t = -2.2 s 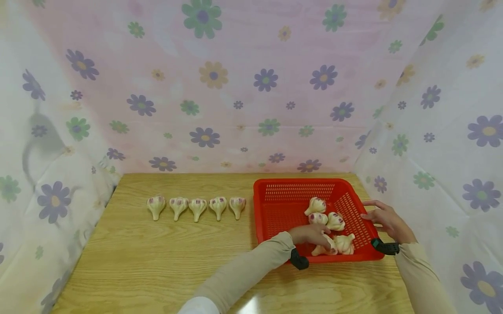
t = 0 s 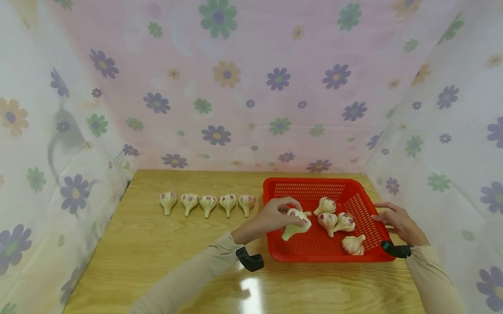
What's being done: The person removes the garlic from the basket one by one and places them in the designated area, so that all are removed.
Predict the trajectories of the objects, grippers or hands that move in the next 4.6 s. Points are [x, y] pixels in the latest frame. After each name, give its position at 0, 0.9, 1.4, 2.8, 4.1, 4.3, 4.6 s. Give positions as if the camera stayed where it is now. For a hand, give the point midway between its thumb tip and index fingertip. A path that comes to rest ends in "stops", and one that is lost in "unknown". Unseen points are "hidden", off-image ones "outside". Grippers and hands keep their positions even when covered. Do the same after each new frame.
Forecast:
white garlic bulb with purple marks: [297, 224] [267, 211] [252, 218] [248, 228] stops
left hand: [311, 218] [279, 206] [262, 212] [258, 223] stops

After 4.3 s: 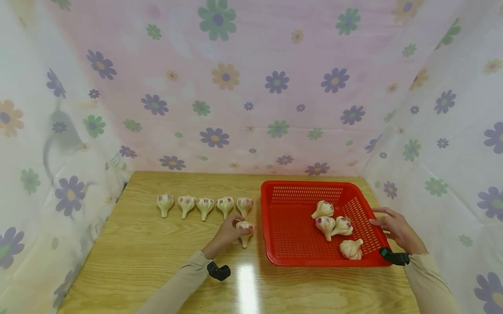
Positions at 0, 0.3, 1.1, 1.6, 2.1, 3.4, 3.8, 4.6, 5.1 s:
left hand: [255, 226] [253, 225] [257, 208] [284, 203] [300, 199] unknown

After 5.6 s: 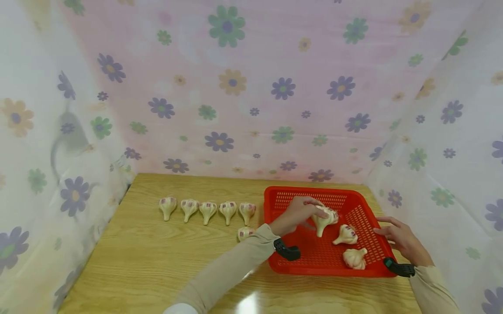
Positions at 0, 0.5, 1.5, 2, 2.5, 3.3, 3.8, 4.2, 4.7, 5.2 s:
white garlic bulb with purple marks: [322, 219] [309, 208] [266, 211] [250, 216] [239, 220] [228, 230] [227, 234] stops
left hand: [334, 212] [319, 201] [271, 201] [256, 207] [244, 212] [233, 221] [232, 226] [233, 228] [231, 228] [230, 226]

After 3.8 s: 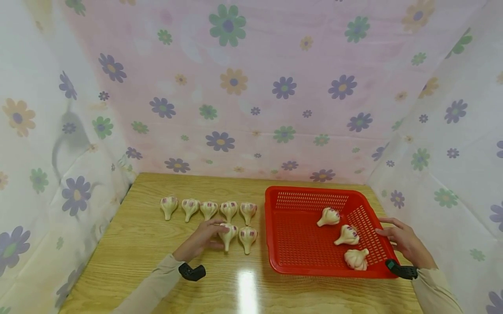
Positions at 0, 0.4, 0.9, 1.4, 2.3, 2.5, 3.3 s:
left hand: [233, 226] [234, 228] [232, 228] [230, 226] [231, 215] [238, 211] [282, 206]

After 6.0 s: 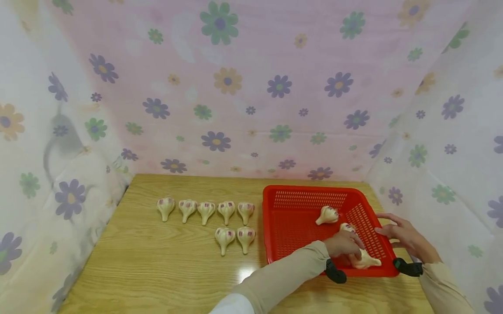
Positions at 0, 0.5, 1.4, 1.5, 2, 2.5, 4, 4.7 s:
white garlic bulb: [363, 259] [369, 260] [353, 247] [350, 245] [330, 236] [303, 228] [239, 225] [221, 222]
left hand: [371, 257] [381, 260] [364, 251] [363, 250] [343, 243] [315, 234] [250, 230] [231, 229]

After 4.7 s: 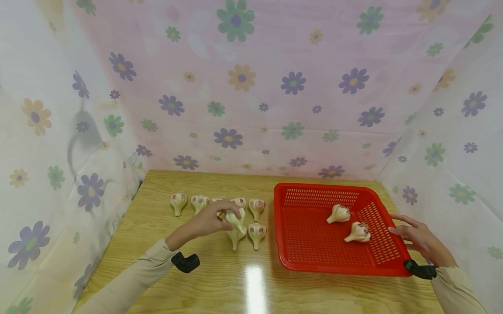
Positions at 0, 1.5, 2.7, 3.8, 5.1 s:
white garlic bulb: [234, 218] [214, 230] stops
left hand: [244, 225] [218, 234] [235, 217] [284, 204] [338, 208]

